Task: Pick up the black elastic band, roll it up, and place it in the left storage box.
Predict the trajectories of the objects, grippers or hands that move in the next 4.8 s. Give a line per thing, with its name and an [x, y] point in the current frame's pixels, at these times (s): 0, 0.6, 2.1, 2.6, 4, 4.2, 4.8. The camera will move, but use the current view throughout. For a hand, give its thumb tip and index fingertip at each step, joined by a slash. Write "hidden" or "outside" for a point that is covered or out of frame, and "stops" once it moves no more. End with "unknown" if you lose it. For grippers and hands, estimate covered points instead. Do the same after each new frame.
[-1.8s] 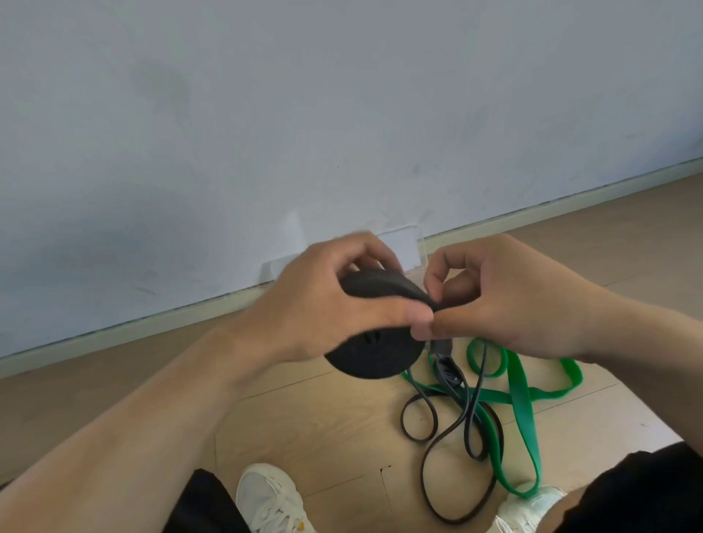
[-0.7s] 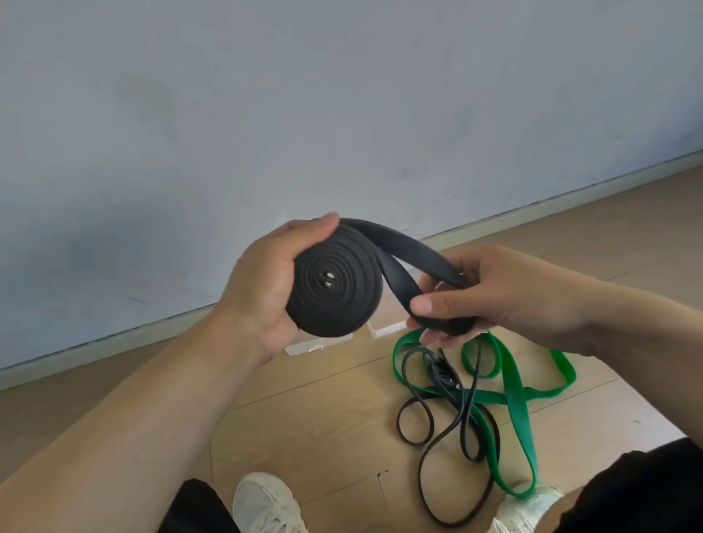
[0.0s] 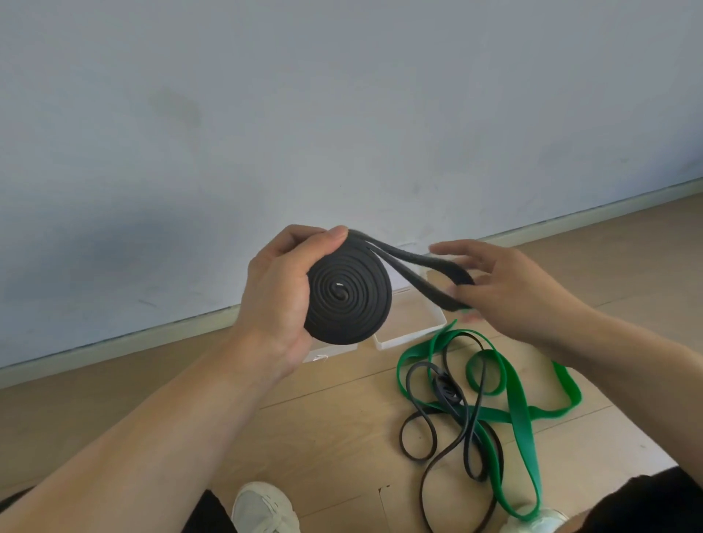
wide black elastic band: [345, 289] [330, 307] [357, 298] [357, 311] [384, 348] [392, 340] [378, 330]
left hand: [344, 235]/[334, 249] [350, 256]/[340, 257] [349, 248]/[366, 261] [361, 261]/[376, 269] [399, 291]/[391, 295] [390, 272]/[392, 304] [384, 265]/[379, 286]
right hand: [449, 286]/[432, 256] [515, 222]/[495, 219] [404, 280]/[413, 275] [427, 298]/[435, 281] [414, 319]/[418, 293] [412, 310]/[413, 286] [403, 284]/[382, 273]

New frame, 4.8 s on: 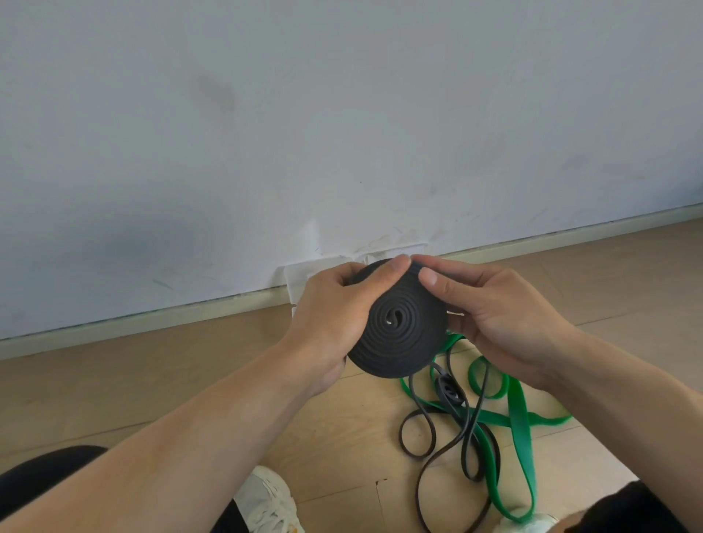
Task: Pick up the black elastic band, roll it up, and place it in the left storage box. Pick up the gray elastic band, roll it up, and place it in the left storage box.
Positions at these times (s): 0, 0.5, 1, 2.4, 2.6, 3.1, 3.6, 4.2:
wide black elastic band: [397, 320] [367, 311] [339, 317] [315, 321] [317, 321] [328, 321] stops
left hand: [410, 257]/[400, 278] [364, 251]/[361, 278] [329, 267]/[328, 293] [293, 342]/[298, 336] [296, 335]/[299, 335] [313, 335]/[300, 316] [332, 353]/[326, 313] [427, 392]/[429, 389]
right hand: [428, 276]/[404, 265] [354, 350]/[385, 251] [322, 370]/[334, 276] [311, 341]/[328, 310] [303, 338]/[331, 312] [352, 346]/[356, 326] [436, 407]/[439, 387] [472, 427]/[475, 413]

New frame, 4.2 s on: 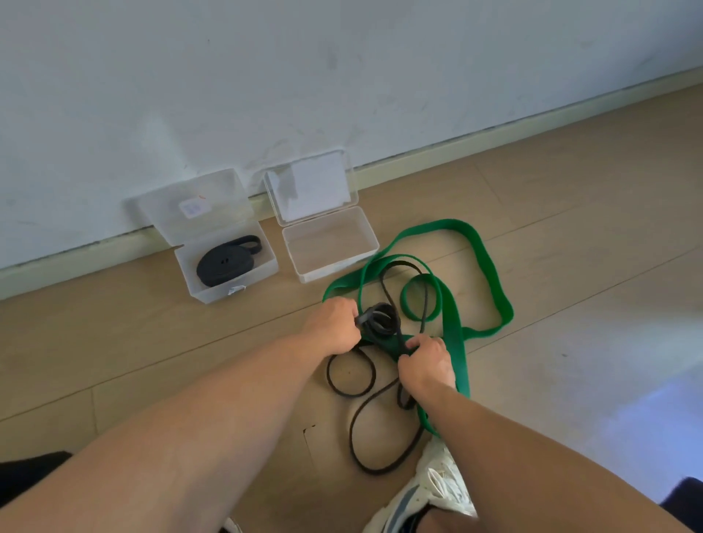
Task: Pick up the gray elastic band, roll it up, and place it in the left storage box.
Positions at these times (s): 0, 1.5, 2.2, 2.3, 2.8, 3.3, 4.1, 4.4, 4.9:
thin gray elastic band: [381, 352] [350, 161] outside outside [358, 262] [330, 277] [267, 187] [265, 172] [274, 123]
left hand: [353, 328]/[355, 324] outside [313, 153]/[322, 126] [312, 177]/[330, 184] [324, 166]/[319, 221] [300, 143]/[302, 204] [256, 154]/[237, 199] [270, 146]/[252, 180] [251, 102]/[271, 153]
right hand: [404, 356]/[408, 340] [332, 233]/[348, 231] outside [581, 27]/outside [341, 206]/[364, 175] [265, 241]/[287, 188] [288, 208]/[271, 191] [250, 188]/[244, 163] [267, 146]/[244, 117]

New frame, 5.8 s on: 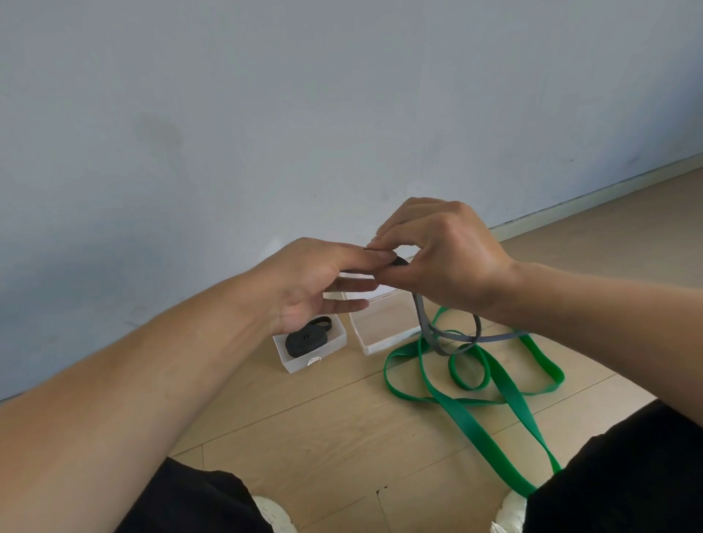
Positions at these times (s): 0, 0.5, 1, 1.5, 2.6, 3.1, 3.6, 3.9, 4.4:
thin gray elastic band: [400, 263] [391, 237] [415, 252] [397, 228] [410, 247] [398, 247] [406, 237] [416, 250] [408, 234]
left hand: [395, 263]/[393, 267] [384, 239]/[395, 247] [408, 254]/[408, 263] [386, 221]/[398, 237] [401, 241]/[419, 259] [424, 258]/[413, 265] [393, 230]/[416, 241] [428, 247]/[408, 259] [396, 233]/[394, 252]
right hand: [379, 258]/[373, 255] [370, 251]/[365, 225] [384, 252]/[395, 248] [370, 246]/[371, 222] [379, 266]/[382, 234] [387, 250]/[401, 250] [373, 248]/[366, 220] [382, 247]/[375, 244] [370, 253]/[365, 219]

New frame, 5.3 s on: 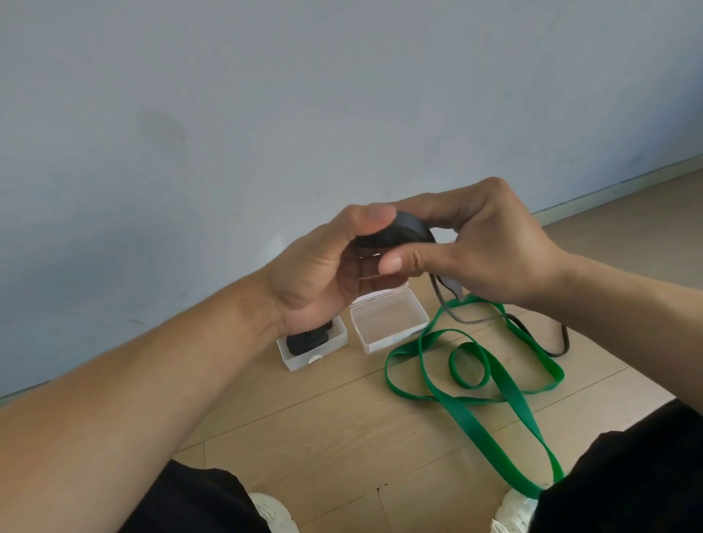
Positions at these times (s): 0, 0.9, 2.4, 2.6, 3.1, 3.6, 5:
thin gray elastic band: [395, 232] [411, 240] [430, 250] [403, 252] [397, 240] [398, 250] [397, 270]
left hand: [406, 228]/[424, 240] [408, 232]/[424, 253] [440, 257]/[448, 267] [425, 267]/[436, 275] [385, 232]/[434, 247] [403, 250]/[396, 242] [404, 266]/[402, 258]
right hand: [387, 262]/[372, 218] [384, 251]/[385, 243] [398, 247]/[385, 243] [401, 261]/[377, 247] [383, 256]/[369, 228] [396, 254]/[398, 257] [401, 267]/[416, 246]

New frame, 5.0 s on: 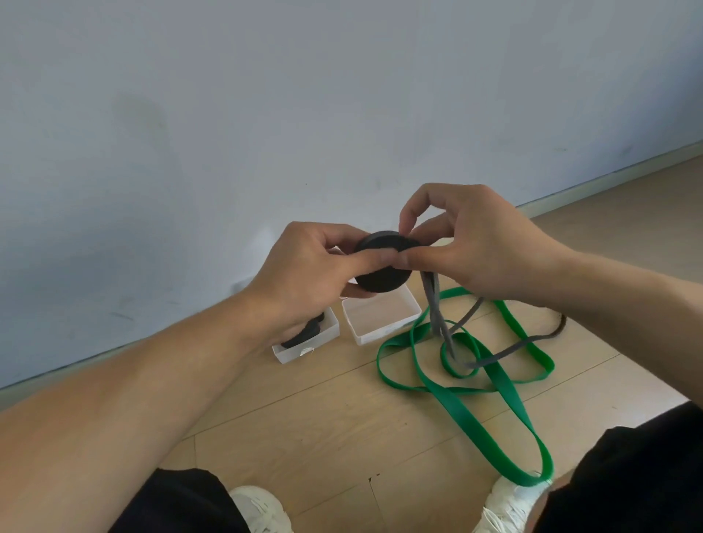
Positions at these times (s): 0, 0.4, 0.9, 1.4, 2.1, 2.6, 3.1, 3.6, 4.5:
thin gray elastic band: [384, 260] [389, 246] [387, 230] [387, 265] [385, 229] [392, 277] [389, 237] [390, 284] [392, 225]
left hand: [391, 256]/[389, 248] [392, 231]/[382, 247] [374, 220]/[368, 236] [399, 264]/[390, 254] [375, 228]/[356, 236] [395, 249]/[392, 258] [379, 212]/[366, 237] [405, 279]/[393, 272] [380, 220]/[366, 223]
right hand: [389, 257]/[404, 235] [397, 242]/[417, 231] [396, 231]/[426, 221] [395, 260]/[422, 242] [402, 237]/[428, 227] [401, 272]/[424, 250] [406, 251]/[434, 234] [409, 280]/[422, 261] [412, 243]/[451, 234]

